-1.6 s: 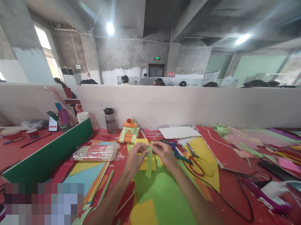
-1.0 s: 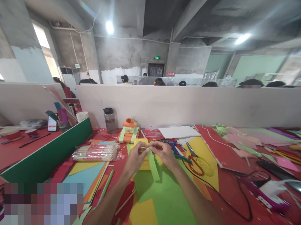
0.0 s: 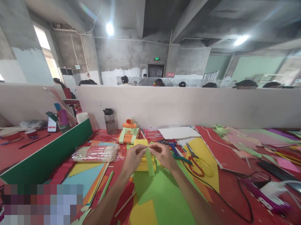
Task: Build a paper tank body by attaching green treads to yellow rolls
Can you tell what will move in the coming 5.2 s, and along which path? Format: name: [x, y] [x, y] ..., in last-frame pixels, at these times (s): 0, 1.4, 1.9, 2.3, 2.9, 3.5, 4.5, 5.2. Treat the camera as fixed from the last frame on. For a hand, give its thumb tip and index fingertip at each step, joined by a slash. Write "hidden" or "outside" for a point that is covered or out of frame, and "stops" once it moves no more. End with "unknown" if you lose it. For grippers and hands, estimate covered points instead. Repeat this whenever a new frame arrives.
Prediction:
light green paper strip: [150, 162] [146, 168] [147, 166] [148, 163] [148, 160] [151, 158] [152, 158] [149, 160]
left hand: [147, 149]/[149, 147] [145, 150]/[145, 154] [146, 151]/[146, 153] [147, 148]/[148, 150] [148, 149]/[148, 149] [146, 149]/[149, 148] stops

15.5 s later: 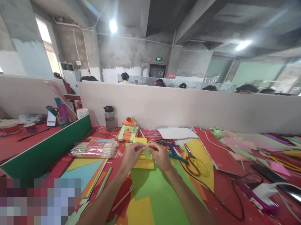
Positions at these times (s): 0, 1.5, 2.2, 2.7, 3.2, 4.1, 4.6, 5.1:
right hand: [148, 148]/[146, 145] [149, 148]/[150, 151] [148, 148]/[147, 145] stops

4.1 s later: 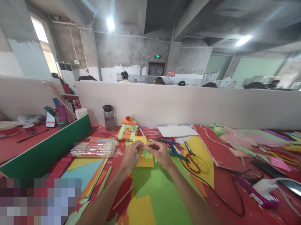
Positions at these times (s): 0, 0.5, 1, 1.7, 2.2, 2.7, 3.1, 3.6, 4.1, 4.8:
left hand: [144, 147]/[145, 149] [146, 148]/[147, 148] [148, 149]/[147, 147] [146, 146]/[146, 145] [146, 146]/[146, 146] [146, 148]/[147, 149] [144, 149]/[145, 151] [147, 149]/[149, 145] stops

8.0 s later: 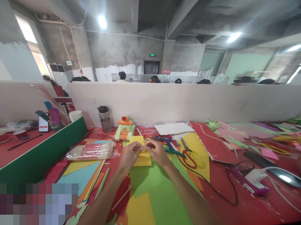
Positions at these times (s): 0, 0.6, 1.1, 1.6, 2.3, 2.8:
light green paper strip: [144, 148] [143, 146] [142, 146] [139, 147] [139, 145] [131, 139]
left hand: [144, 147]/[143, 149] [143, 146]/[142, 148] [143, 148]/[144, 144] [139, 148]/[142, 144] [138, 145]/[138, 144] [119, 132]/[118, 132]
right hand: [145, 147]/[145, 148] [144, 146]/[143, 146] [144, 145]/[145, 145] [142, 147]/[143, 146] [141, 148]/[140, 145] [144, 147]/[142, 141]

